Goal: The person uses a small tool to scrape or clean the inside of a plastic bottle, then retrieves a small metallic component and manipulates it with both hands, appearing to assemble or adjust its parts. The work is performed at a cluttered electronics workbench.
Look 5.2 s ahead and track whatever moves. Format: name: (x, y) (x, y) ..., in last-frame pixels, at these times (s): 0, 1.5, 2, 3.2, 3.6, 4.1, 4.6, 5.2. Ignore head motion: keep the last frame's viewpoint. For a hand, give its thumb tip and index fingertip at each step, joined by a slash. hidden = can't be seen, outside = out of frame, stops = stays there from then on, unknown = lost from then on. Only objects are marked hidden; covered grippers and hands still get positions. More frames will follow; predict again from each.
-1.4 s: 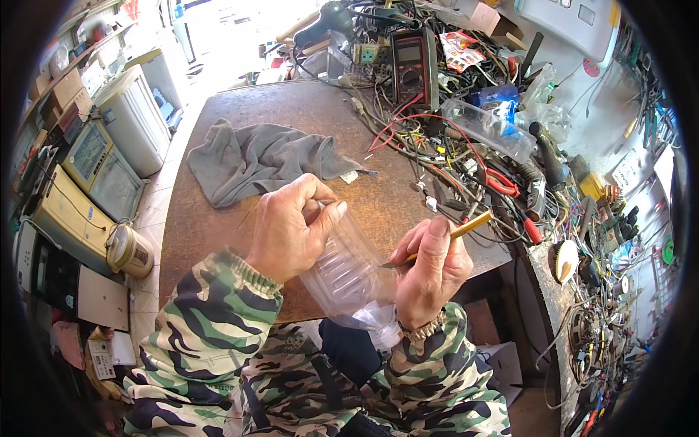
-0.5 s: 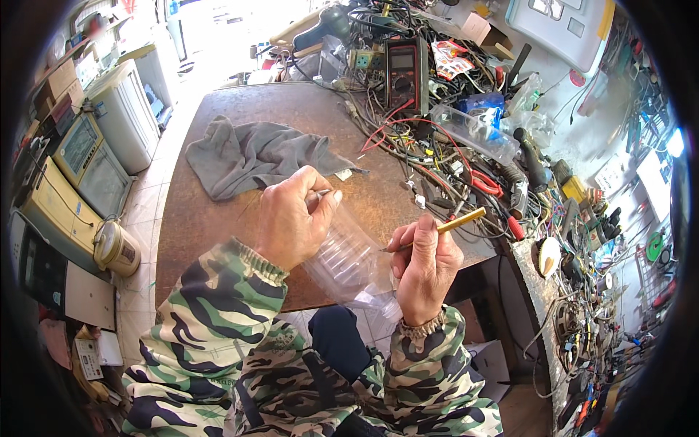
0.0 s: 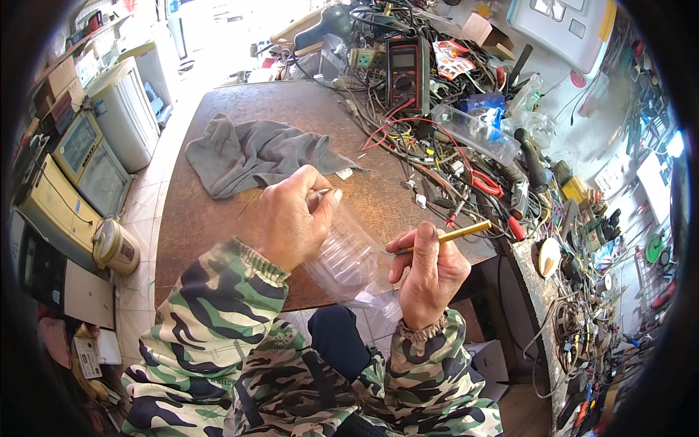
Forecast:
clear plastic bottle: (349, 258) (331, 248) (333, 247) (332, 248) (332, 248) (331, 249) (327, 243) (330, 249)
yellow-handled craft knife: (440, 238) (407, 187) (412, 191) (414, 194) (418, 197) (420, 204) (414, 186) (404, 167)
left hand: (333, 192)/(321, 194) (347, 210)/(322, 208) (349, 208)/(323, 210) (347, 206)/(322, 208) (343, 205)/(326, 209) (341, 206)/(326, 208) (336, 200)/(315, 202) (335, 211)/(312, 214)
right hand: (425, 224)/(404, 242) (391, 177)/(374, 204) (394, 180)/(382, 204) (403, 177)/(387, 212) (405, 182)/(387, 206) (409, 187)/(389, 207) (415, 170)/(382, 198) (397, 159)/(376, 195)

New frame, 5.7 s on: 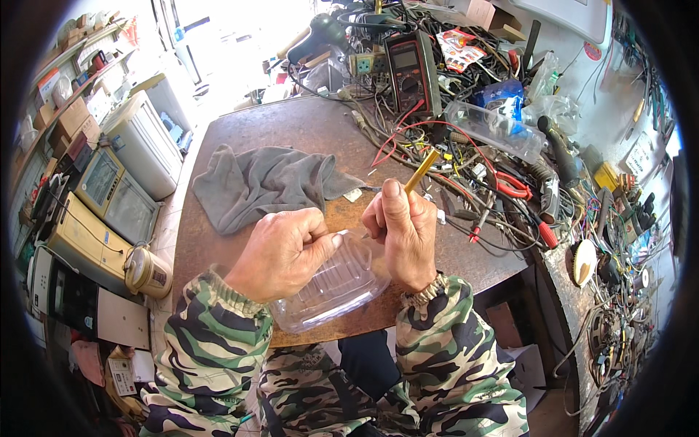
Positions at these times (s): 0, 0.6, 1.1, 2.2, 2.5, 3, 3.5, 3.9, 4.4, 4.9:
yellow-handled craft knife: (406, 190) (411, 197) (416, 200) (426, 216) (428, 219) (420, 219) (419, 209) (422, 211) (425, 215) (431, 225)
right hand: (390, 183)/(378, 220) (399, 182)/(384, 224) (409, 184)/(392, 230) (417, 196)/(393, 227) (421, 200)/(396, 226) (420, 202)/(383, 228) (413, 192)/(388, 228) (412, 195)/(390, 228) (419, 195)/(393, 230) (430, 204)/(391, 234)

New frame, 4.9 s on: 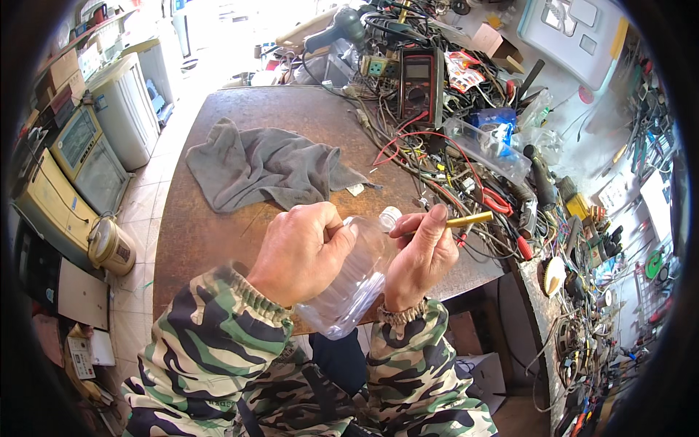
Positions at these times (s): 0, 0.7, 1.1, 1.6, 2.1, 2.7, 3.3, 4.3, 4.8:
clear plastic bottle: (347, 279) (352, 276) (350, 277) (354, 277) (354, 277) (357, 279) (358, 279) (379, 288) (384, 285)
yellow-handled craft knife: (442, 225) (437, 206) (434, 204) (442, 209) (444, 213) (448, 218) (450, 221) (456, 221) (457, 223)
left hand: (353, 232)/(331, 241) (358, 230)/(337, 239) (352, 231)/(335, 238) (355, 231)/(339, 239) (354, 230)/(338, 237) (358, 233)/(339, 241) (354, 232)/(336, 244) (370, 346)/(382, 276) (378, 346)/(382, 287)
right hand: (446, 206)/(402, 229) (437, 189)/(407, 223) (434, 188)/(406, 223) (443, 194)/(411, 229) (446, 198)/(411, 226) (450, 202)/(415, 231) (451, 203)/(411, 234) (452, 205)/(419, 236) (448, 211)/(421, 231)

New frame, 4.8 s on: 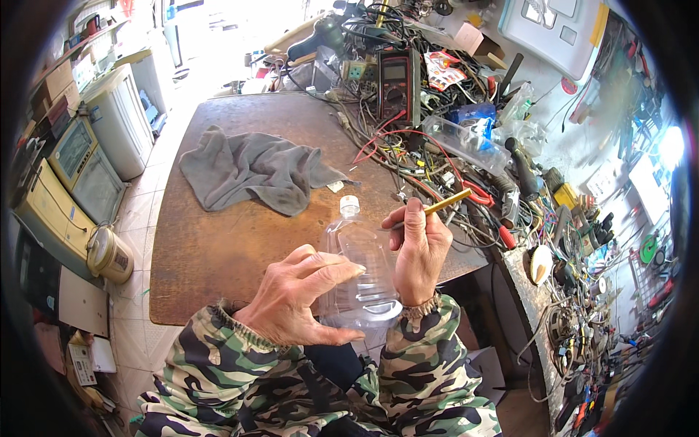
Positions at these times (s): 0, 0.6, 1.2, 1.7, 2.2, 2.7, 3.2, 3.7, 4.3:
yellow-handled craft knife: (426, 211) (429, 209) (419, 201) (421, 199) (424, 201) (421, 199) (421, 195) (434, 198) (435, 198)
left hand: (356, 332)/(355, 272) (356, 330)/(353, 271) (356, 330)/(353, 270) (356, 331)/(354, 271) (357, 328)/(353, 272) (358, 329)/(351, 274) (359, 328)/(353, 273) (375, 326)/(369, 274) (380, 323)/(373, 269)
right hand: (416, 199)/(393, 220) (422, 199)/(398, 221) (411, 193)/(391, 218) (417, 190)/(397, 220) (417, 191)/(397, 219) (411, 187)/(394, 218) (411, 180)/(395, 217) (424, 182)/(404, 220) (427, 180)/(409, 217)

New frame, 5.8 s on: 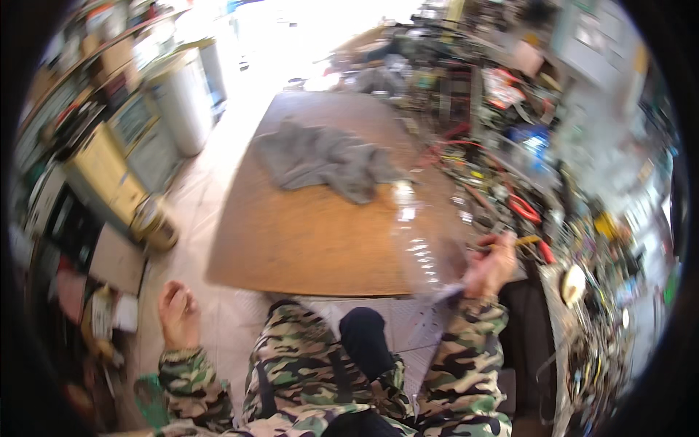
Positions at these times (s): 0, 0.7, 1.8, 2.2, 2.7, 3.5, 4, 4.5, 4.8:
clear plastic bottle: (426, 246) (426, 246) (426, 246) (426, 246) (433, 249) (429, 240) (427, 231) stops
yellow-handled craft knife: (508, 244) hidden (507, 248) (503, 247) (486, 247) (481, 268) (511, 277) (471, 300) (468, 293)
left hand: (181, 292)/(179, 281) (262, 257)/(266, 263) (342, 305)/(334, 300) (422, 300)/(375, 220) (413, 307)/(389, 212) (390, 285)/(402, 218) (368, 256)/(372, 211) (367, 257)/(374, 216) (367, 251)/(369, 211)
right hand: (513, 231)/(493, 240) (541, 240)/(521, 253) (503, 236)/(485, 242) (498, 234)/(481, 242) (477, 237)/(470, 243) (467, 251)/(462, 250) (523, 272)/(500, 266) (466, 303)/(473, 301) (465, 298)/(468, 299)

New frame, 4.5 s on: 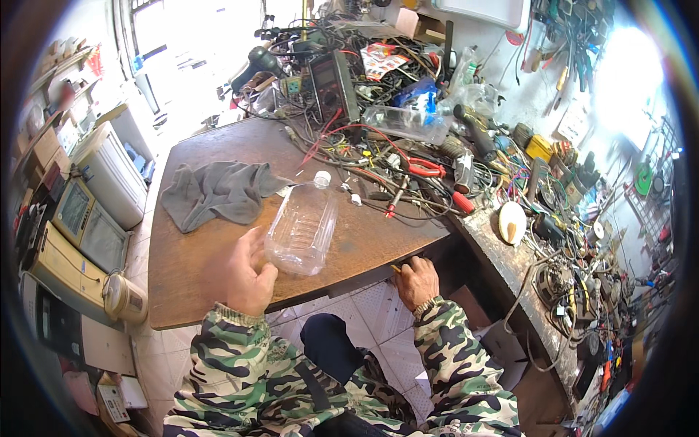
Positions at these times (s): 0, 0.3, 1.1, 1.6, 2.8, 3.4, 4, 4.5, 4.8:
yellow-handled craft knife: (402, 272) (398, 265) (435, 288) hidden hidden hidden hidden hidden hidden
wooden drawer: (371, 280) (365, 275) (380, 305) (357, 308) stops
small white and metal component: (352, 194) (352, 194) (352, 194) (352, 194) (348, 188) (388, 169) stops
right hand: (398, 276)/(404, 272) (396, 272)/(401, 271) (441, 288)/(438, 282) (440, 295)/(442, 290) (344, 195)/(355, 188) (404, 157)/(383, 159) (419, 152)/(383, 150) (422, 152)/(385, 148) (397, 158)/(381, 149)

